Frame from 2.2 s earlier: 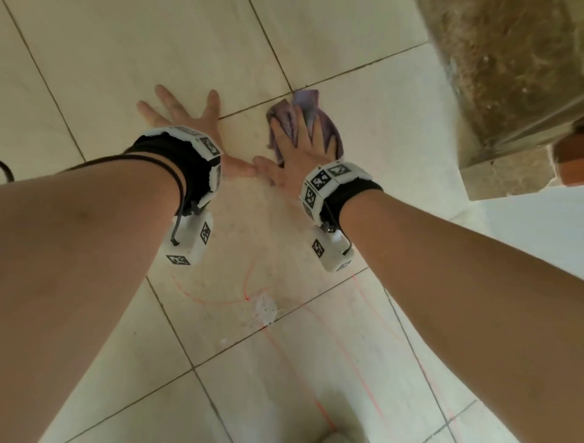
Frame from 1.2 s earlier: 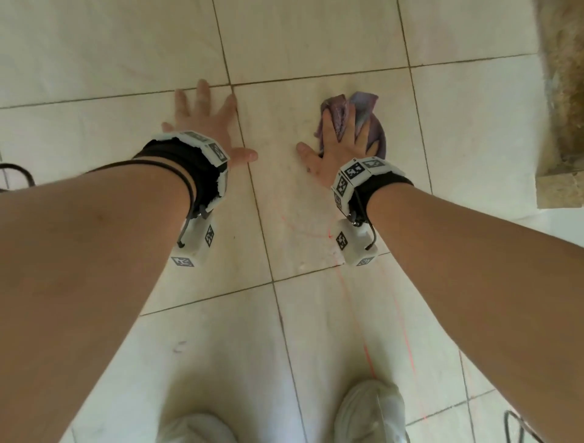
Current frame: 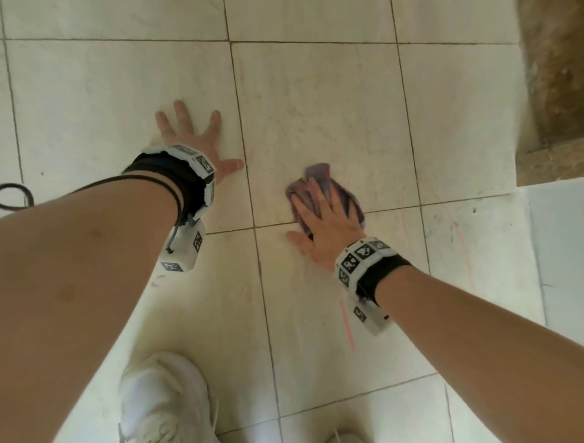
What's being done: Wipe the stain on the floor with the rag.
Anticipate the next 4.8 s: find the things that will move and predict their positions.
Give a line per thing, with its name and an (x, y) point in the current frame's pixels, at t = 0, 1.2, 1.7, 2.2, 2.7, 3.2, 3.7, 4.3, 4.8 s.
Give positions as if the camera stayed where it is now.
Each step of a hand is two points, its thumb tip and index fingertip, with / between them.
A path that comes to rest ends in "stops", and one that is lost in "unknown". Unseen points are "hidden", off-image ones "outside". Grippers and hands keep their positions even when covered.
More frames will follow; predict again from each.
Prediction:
purple rag: (324, 199) (373, 151) (406, 175) (448, 206) (467, 198) (443, 202) (414, 210) (364, 207) (361, 171)
left hand: (245, 160)/(216, 111) (267, 165)/(232, 112) (326, 163)/(308, 112) (369, 174)/(358, 121) (387, 178)/(383, 122) (386, 179)/(383, 123) (343, 170)/(344, 123) (271, 199)/(262, 153) (292, 203)/(279, 154)
right hand: (288, 232)/(294, 193) (329, 168)/(347, 139) (364, 187)/(381, 160) (404, 207)/(427, 186) (427, 200)/(445, 180) (402, 205)/(420, 183) (372, 219)/(388, 191) (326, 232)/(333, 197) (322, 191)/(331, 159)

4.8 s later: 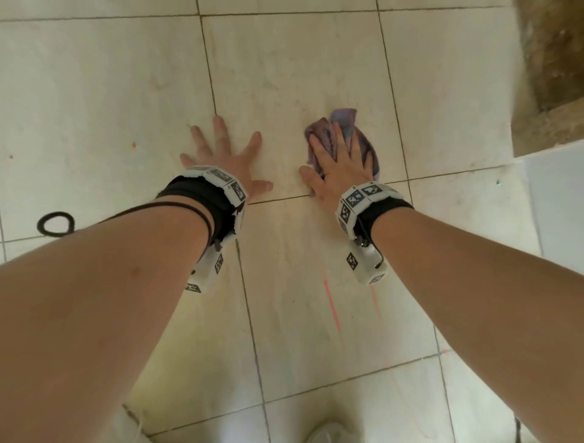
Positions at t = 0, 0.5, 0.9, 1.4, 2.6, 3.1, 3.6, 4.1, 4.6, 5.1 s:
purple rag: (341, 144) (388, 181) (444, 222) (444, 244) (460, 374) (447, 336) (442, 318) (374, 245) (393, 223) (377, 269)
left hand: (272, 182)/(256, 131) (336, 194)/(339, 134) (380, 214)/(395, 154) (382, 212)/(399, 151) (416, 277)/(436, 225) (417, 277)/(437, 225) (391, 243)/(409, 205) (338, 209)/(356, 176) (319, 190)/(338, 154) (325, 210)/(340, 157)
right hand: (302, 167)/(311, 134) (347, 187)/(362, 163) (401, 207)/(424, 195) (398, 230)/(424, 216) (420, 349)/(446, 336) (404, 313)/(434, 301) (399, 288)/(430, 282) (321, 234)/(352, 214) (340, 213)/(371, 196) (323, 269)/(354, 243)

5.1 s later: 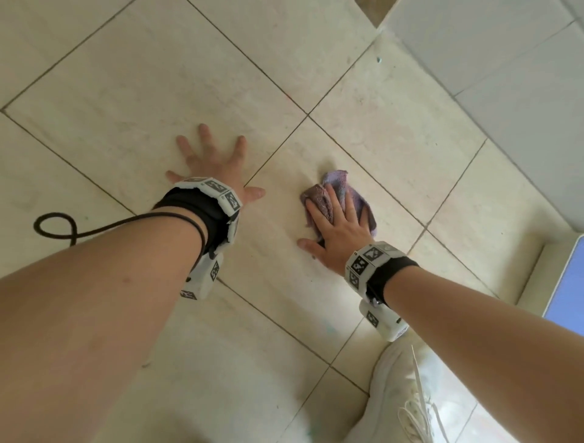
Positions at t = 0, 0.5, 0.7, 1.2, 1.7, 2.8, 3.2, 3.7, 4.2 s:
purple rag: (337, 205) (337, 202) (337, 202) (382, 261) (388, 265) (413, 263) (440, 305) (432, 307) (414, 288)
left hand: (263, 191)/(240, 138) (266, 185)/(239, 131) (265, 204)/(244, 161) (281, 251)/(260, 209) (289, 251)/(265, 207) (291, 249)/(266, 205) (343, 267)/(323, 218) (350, 266)/(329, 217) (352, 268)/(331, 215)
right hand: (298, 238)/(305, 198) (293, 242)/(304, 196) (291, 239)/(305, 194) (343, 285)/(352, 246) (350, 287)/(358, 250) (372, 279)/(384, 245) (402, 319)/(411, 284) (394, 323)/(403, 287) (376, 307)/(385, 270)

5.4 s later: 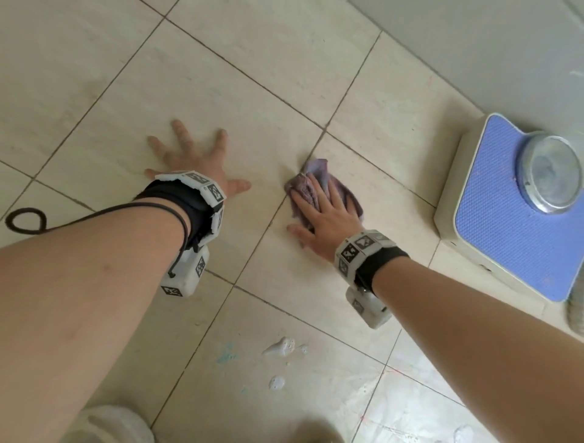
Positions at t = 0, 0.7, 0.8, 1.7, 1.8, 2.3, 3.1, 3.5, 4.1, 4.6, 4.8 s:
purple rag: (322, 194) (307, 181) (307, 177) (265, 159) (266, 160) (216, 216) (204, 161) (184, 171) (224, 202) (303, 220) (285, 238)
left hand: (251, 183)/(220, 131) (248, 189)/(222, 133) (238, 195)/(219, 141) (192, 239)/(163, 176) (191, 239)/(163, 174) (138, 255)/(80, 194) (138, 255)/(80, 193) (140, 250)/(82, 187) (164, 233)/(126, 169) (227, 229)/(199, 161) (226, 231)/(200, 163)
right hand: (287, 224)/(290, 188) (268, 207)/(276, 171) (264, 201)/(275, 167) (213, 172)/(239, 141) (213, 172)/(239, 141) (184, 259)/(184, 216) (153, 196)/(170, 154) (147, 210)/(153, 170) (181, 230)/(193, 192) (247, 226)/(278, 198) (230, 249)/(259, 216)

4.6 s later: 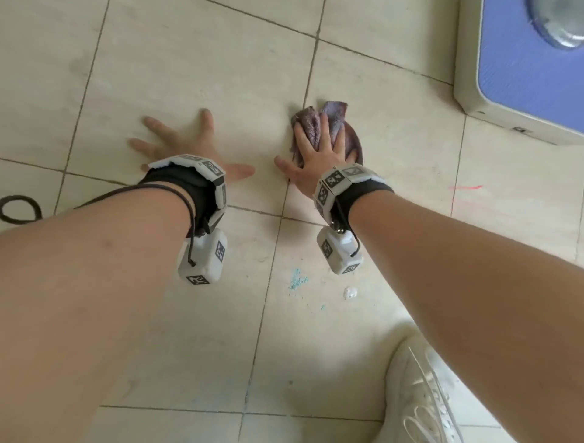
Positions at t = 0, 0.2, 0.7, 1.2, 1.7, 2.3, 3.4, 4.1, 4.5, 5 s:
purple rag: (326, 135) (314, 158) (289, 229) (352, 243) (371, 236) (346, 234) (440, 238) (488, 191) (482, 226) (473, 241)
left hand: (257, 169)/(206, 111) (256, 172)/(208, 113) (238, 211)/(209, 161) (284, 222)/(260, 167) (286, 223)/(262, 165) (288, 223)/(260, 164) (343, 215)/(339, 152) (392, 216)/(377, 152) stops
right hand: (274, 159)/(294, 124) (266, 184)/(282, 147) (239, 261)/(254, 219) (300, 264)/(320, 225) (321, 252)/(340, 218) (303, 262)/(313, 222) (399, 250)/(410, 218) (447, 185)/(465, 170) (440, 231)/(452, 206) (431, 249)/(445, 221)

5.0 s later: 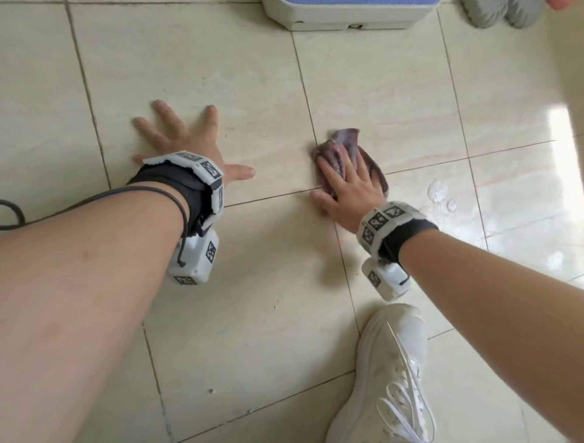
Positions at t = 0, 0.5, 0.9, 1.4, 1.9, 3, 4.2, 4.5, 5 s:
purple rag: (349, 164) (313, 188) (317, 148) (276, 248) (288, 296) (381, 254) (369, 222) (318, 259) (336, 210)
left hand: (255, 174)/(211, 116) (255, 173)/(211, 112) (238, 186)/(205, 126) (223, 197)/(196, 139) (226, 193)/(193, 139) (341, 219)/(332, 181) (273, 189)/(268, 153) (275, 190)/(268, 153) (278, 186)/(270, 149)
right hand: (311, 191)/(319, 155) (277, 223)/(279, 180) (264, 175)/(286, 136) (236, 293)/(238, 243) (252, 340)/(252, 292) (338, 271)/(350, 235) (325, 244)/(336, 208) (276, 295)/(283, 248) (288, 237)/(304, 196)

